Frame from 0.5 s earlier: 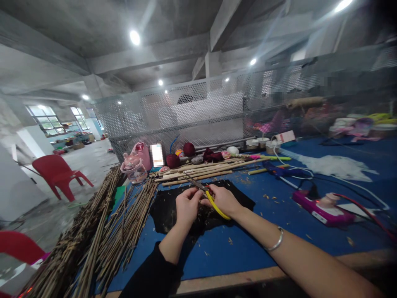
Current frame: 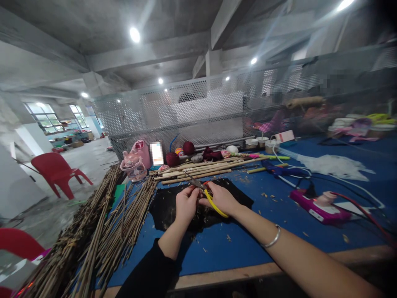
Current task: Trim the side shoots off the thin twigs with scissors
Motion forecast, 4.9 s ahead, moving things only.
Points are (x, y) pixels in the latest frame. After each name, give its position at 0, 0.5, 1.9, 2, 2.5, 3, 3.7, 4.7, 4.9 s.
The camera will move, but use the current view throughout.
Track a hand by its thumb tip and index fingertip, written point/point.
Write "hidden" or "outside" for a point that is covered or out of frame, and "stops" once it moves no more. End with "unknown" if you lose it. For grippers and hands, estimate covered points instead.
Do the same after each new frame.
left hand: (199, 189)/(202, 188) (199, 190)/(205, 193) (199, 191)/(204, 196) (199, 191)/(204, 196) (198, 189)/(201, 193) (198, 189)/(201, 190) (198, 188)/(199, 188) stops

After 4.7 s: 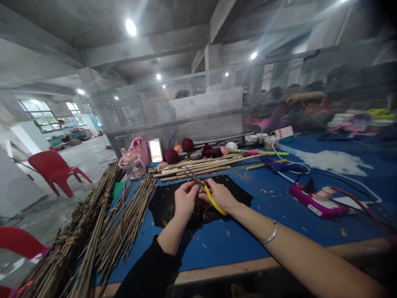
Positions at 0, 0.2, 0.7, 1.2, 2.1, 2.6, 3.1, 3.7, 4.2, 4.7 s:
short thin twig: (198, 185) (197, 184) (194, 185) (198, 185) (193, 186) (196, 188) (194, 187) (194, 185) (192, 185) (188, 183)
left hand: (199, 185)/(198, 183) (197, 184)/(198, 184) (195, 183)/(193, 182) (198, 184)/(198, 183) (193, 182)/(192, 182) (197, 184)/(196, 184) (195, 183)/(193, 181) (193, 183)/(192, 180) (193, 184)/(188, 186) (191, 183)/(186, 186)
right hand: (199, 195)/(204, 186) (199, 194)/(205, 189) (200, 197)/(205, 189) (201, 198)/(205, 190) (199, 198)/(207, 190) (199, 200)/(204, 188) (199, 199)/(206, 191) (199, 196)/(207, 190) (199, 199)/(206, 191) (203, 194)/(211, 192)

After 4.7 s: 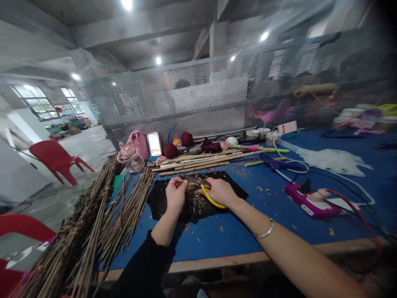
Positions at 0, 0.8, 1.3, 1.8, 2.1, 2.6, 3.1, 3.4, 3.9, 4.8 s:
left hand: (188, 180)/(183, 182) (147, 202)/(147, 202) (143, 196)/(142, 196) (149, 192)/(152, 194) (142, 192)/(144, 195) (161, 169)/(161, 166) (142, 201)/(141, 200) (140, 207)/(142, 205) (142, 198)/(145, 199) (140, 200)/(144, 201)

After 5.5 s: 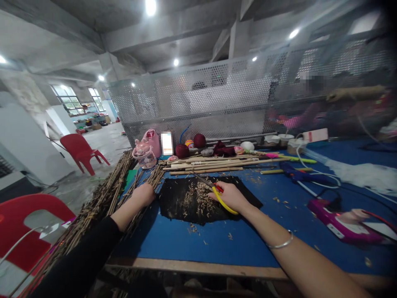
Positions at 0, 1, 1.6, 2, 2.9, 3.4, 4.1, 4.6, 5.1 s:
yellow-handled scissors: (213, 188) (222, 181) (217, 185) (219, 184) (216, 186) stops
long thin twig with shoots: hidden (213, 207) (220, 211) (223, 213) (222, 212) (221, 212) (219, 213) (218, 213) (216, 212)
left hand: (153, 196)/(153, 196) (210, 186)/(209, 186) (215, 191)/(211, 191) (218, 193)/(216, 193) (215, 190)/(212, 191) (214, 191)/(210, 191) (212, 189)/(212, 189) (210, 188)/(211, 188) (209, 188)/(207, 189)
right hand: (210, 194)/(219, 195) (214, 189)/(220, 189) (211, 194)/(215, 194) (216, 190)/(215, 194) (215, 194)/(210, 195) (213, 193)/(211, 198) (210, 198)/(213, 195) stops

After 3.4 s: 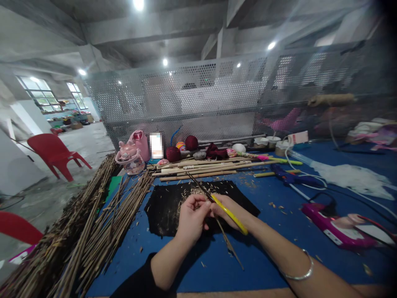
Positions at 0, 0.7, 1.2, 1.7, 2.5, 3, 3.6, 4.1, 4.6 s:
long thin twig with shoots: (221, 228) (218, 228) (217, 227) (214, 226) (212, 223) stops
left hand: (211, 202)/(206, 201) (210, 200)/(209, 198) (207, 199)/(207, 197) (206, 198)/(203, 198) (203, 197)/(200, 197) (204, 198)/(203, 200) stops
right hand: (211, 206)/(207, 210) (207, 210)/(209, 205) (204, 208)/(206, 205) (204, 211)/(209, 203) (204, 209)/(211, 204) (203, 210)/(210, 202) (203, 208)/(210, 206) (203, 212)/(208, 201) (202, 209)/(208, 202)

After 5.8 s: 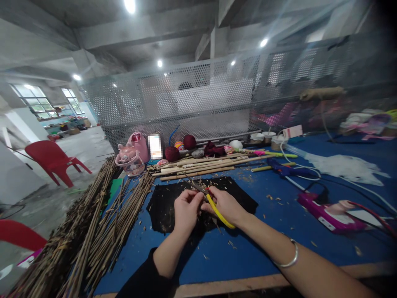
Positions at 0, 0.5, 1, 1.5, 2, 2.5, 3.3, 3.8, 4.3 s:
left hand: (203, 193)/(200, 197) (205, 195)/(204, 196) (206, 194)/(208, 200) (204, 194)/(207, 196) (202, 194)/(206, 201) (201, 193)/(205, 201) (201, 193)/(201, 194) (206, 197)/(208, 198) (204, 195)/(206, 197)

